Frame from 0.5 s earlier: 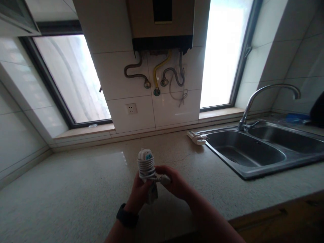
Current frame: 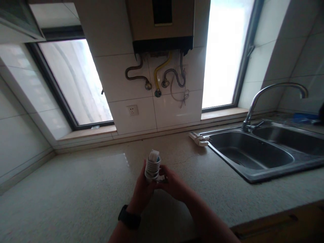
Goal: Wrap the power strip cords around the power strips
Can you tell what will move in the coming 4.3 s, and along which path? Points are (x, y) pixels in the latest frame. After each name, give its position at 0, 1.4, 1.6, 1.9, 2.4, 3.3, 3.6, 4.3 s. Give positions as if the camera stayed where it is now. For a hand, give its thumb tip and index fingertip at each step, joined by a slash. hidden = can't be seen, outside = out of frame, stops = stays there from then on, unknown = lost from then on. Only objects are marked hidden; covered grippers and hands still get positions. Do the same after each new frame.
white power strip with coiled cord: (152, 170) (155, 166) (154, 166) (155, 172) (160, 179) (170, 181) (168, 183) (218, 158)
left hand: (157, 178)/(148, 160) (155, 175)/(152, 168) (155, 176)/(153, 169) (161, 183)/(161, 174) (166, 184)/(161, 174) (159, 178)/(162, 174) (159, 181)/(160, 176) (160, 185)/(163, 183)
right hand: (155, 187)/(155, 169) (158, 178)/(161, 184) (159, 180)/(161, 186) (160, 181)/(159, 181) (166, 174)/(166, 173) (171, 184)/(168, 170) (168, 187)/(167, 172) (216, 160)/(220, 152)

